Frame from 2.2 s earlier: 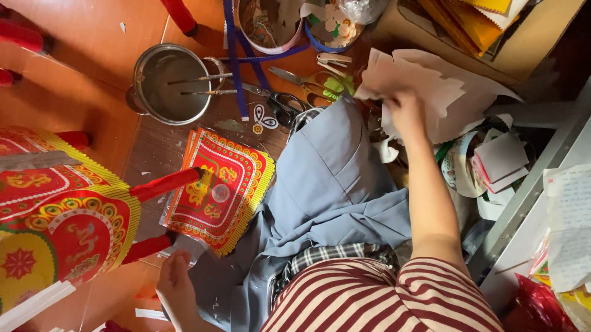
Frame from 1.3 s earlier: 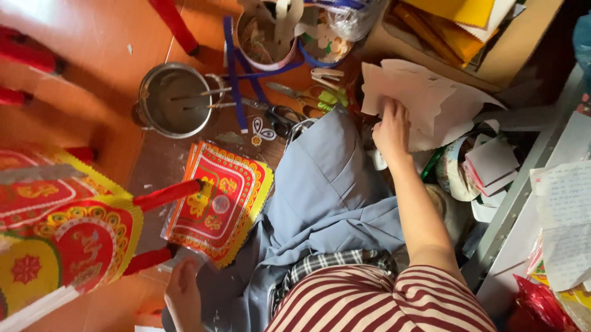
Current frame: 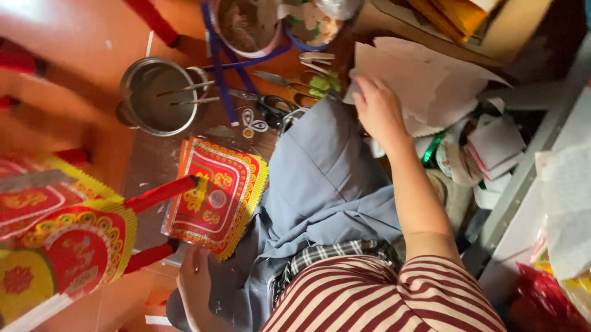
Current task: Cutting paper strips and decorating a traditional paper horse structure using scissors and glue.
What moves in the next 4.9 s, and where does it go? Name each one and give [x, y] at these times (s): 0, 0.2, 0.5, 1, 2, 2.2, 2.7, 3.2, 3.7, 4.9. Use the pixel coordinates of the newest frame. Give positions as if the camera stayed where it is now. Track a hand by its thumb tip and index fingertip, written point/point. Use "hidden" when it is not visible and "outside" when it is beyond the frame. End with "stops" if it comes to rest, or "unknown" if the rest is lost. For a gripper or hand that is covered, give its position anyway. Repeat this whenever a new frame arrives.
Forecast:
large white scalloped paper sheet: [427, 85] [427, 85] [427, 85] [427, 85] [427, 85] [427, 85] [427, 85] [440, 87] [412, 83] [412, 83]
blue-grey cloth: [323, 184] [323, 184] [314, 187] [315, 192] [330, 204] [336, 187] [317, 178] stops
crumpled white tissue: [376, 148] [376, 148] [376, 148] [376, 148] [376, 148] [376, 148] [383, 150] [418, 129] [393, 131] hidden
left hand: [203, 251]/[204, 243] [205, 252]/[206, 242] [205, 259]/[204, 248] [210, 249]/[210, 240] [306, 184]/[311, 168] [315, 181]/[297, 135] [267, 154]/[250, 133] [320, 149]/[325, 137] [320, 146]/[325, 133] [138, 310]/[137, 301]
right hand: [357, 94]/[354, 75] [289, 96]/[280, 93] [276, 102]/[291, 116] [310, 99]/[304, 103] [334, 148]/[348, 152] [300, 144]/[301, 142] [401, 135]/[394, 135] [442, 133]/[454, 118] [382, 147]/[384, 144] [380, 140]/[379, 140]

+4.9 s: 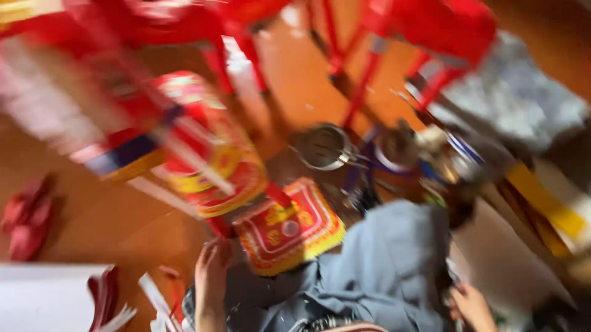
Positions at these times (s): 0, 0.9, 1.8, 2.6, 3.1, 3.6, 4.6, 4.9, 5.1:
blue and white pen: [453, 277] outside outside outside outside [5, 61] [160, 130] [162, 130] [184, 138]
left hand: [220, 245]/[222, 239] [104, 172]/[82, 137] [102, 164]/[81, 129] [116, 158]/[85, 129] [112, 163]/[85, 133] [123, 160]/[85, 130] [84, 178]/[43, 133] [77, 178]/[48, 131] [66, 190]/[48, 144]
right hand: [452, 290]/[449, 291] outside outside outside outside unknown

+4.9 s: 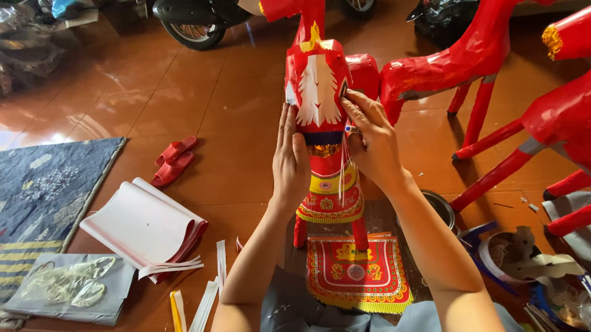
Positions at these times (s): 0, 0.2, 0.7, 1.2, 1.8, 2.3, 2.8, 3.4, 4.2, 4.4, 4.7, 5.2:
small white jagged paper sheet: hidden hidden hidden hidden hidden outside [585, 323] [503, 299] stops
blue and white pen: [350, 129] [361, 140] [401, 270] [420, 269] stops
left hand: [296, 136]/[291, 106] [285, 141]/[283, 114] [310, 264]/[312, 258] [368, 279]/[370, 276] [378, 289]/[382, 285] [372, 290]/[375, 285] [373, 288]/[375, 285] [370, 290]/[373, 287] [375, 291]/[377, 288] [370, 295]/[371, 291] [373, 294]/[373, 290] [385, 300]/[386, 296]
right hand: [358, 133]/[341, 99] [369, 140]/[352, 110] [407, 278]/[406, 274] outside outside outside [561, 323]/[561, 323] outside outside unknown

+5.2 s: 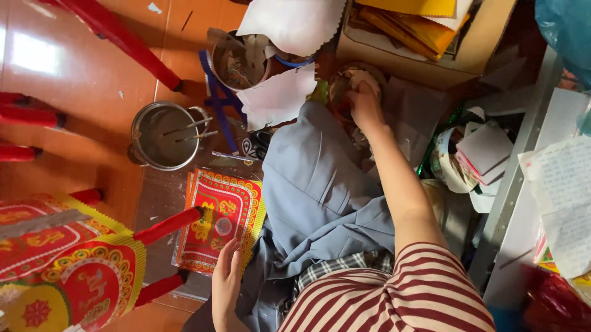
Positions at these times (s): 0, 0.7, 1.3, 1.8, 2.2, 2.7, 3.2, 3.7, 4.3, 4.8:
small red folded paper piece: [344, 98] [339, 91] [198, 263] [220, 272] [212, 261] [220, 237] [218, 230] [221, 229] [226, 229] [229, 231]
left hand: [236, 254]/[236, 240] [231, 257]/[233, 245] [222, 260]/[206, 247] [230, 263]/[229, 257] [217, 261]/[212, 254] [233, 235]/[233, 233] [225, 235]/[224, 232] [221, 236]/[220, 233] [227, 238]/[232, 241] [231, 240]/[236, 238]
right hand: [353, 99]/[347, 98] [344, 89]/[344, 88] [201, 251]/[194, 254] [216, 271]/[216, 269] [226, 227]/[228, 226] [229, 227]/[230, 226] [234, 213]/[235, 211] [260, 173]/[253, 173] [359, 105]/[344, 96] [388, 95]/[382, 101]

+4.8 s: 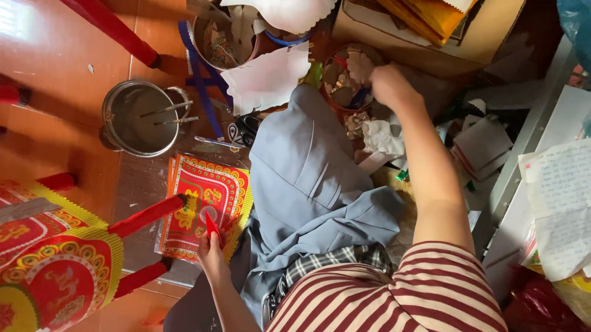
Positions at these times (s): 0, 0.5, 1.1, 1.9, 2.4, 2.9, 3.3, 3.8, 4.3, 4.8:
small red folded paper piece: [211, 225] [213, 228] [211, 230] [198, 241] [208, 240] [191, 252] [187, 257] [181, 254] [190, 281] [207, 274]
left hand: [213, 234]/[219, 232] [215, 235]/[221, 233] [212, 238]/[216, 234] [201, 253]/[200, 245] [210, 251]/[209, 244] [194, 263]/[192, 254] [189, 269]/[190, 261] [183, 265]/[189, 262] [208, 272]/[209, 274] [219, 272]/[224, 270]
right hand: [385, 86]/[378, 92] [368, 87]/[364, 85] [367, 88]/[360, 52] [216, 156]/[212, 145] [207, 124]/[204, 122] [138, 168]/[137, 149] [147, 180]/[126, 161] [150, 193]/[128, 182] [193, 291]/[189, 289] [198, 270]/[197, 268]

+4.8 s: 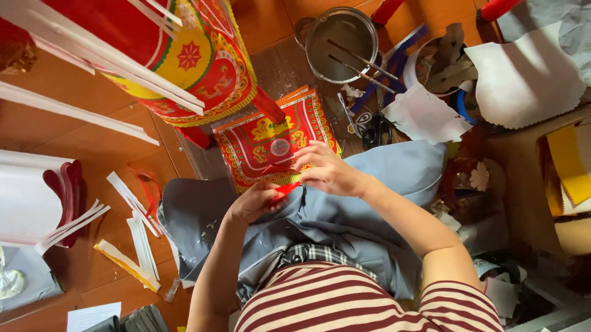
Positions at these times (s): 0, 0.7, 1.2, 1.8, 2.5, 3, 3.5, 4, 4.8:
small red folded paper piece: [285, 190] [276, 173] [276, 164] [273, 173] [278, 166] [279, 164] [264, 150] [259, 156] [250, 159]
small red folded paper piece: hidden hidden hidden hidden [284, 161] [287, 157] [302, 135] [306, 139] [304, 150]
left hand: [281, 196]/[285, 199] [274, 182]/[276, 186] [272, 171]/[277, 172] [281, 181]/[276, 162] [278, 173]/[280, 170] [279, 172]/[283, 167] [274, 151]/[272, 144] [267, 164]/[262, 159] [250, 166]/[253, 156]
right hand: [299, 183]/[302, 181] [354, 95]/[358, 93] [358, 109]/[355, 101] [278, 164]/[270, 146] [281, 170]/[291, 119] [289, 159]/[297, 116] [313, 127]/[321, 106] [306, 131]/[309, 125] [315, 96]/[321, 76]

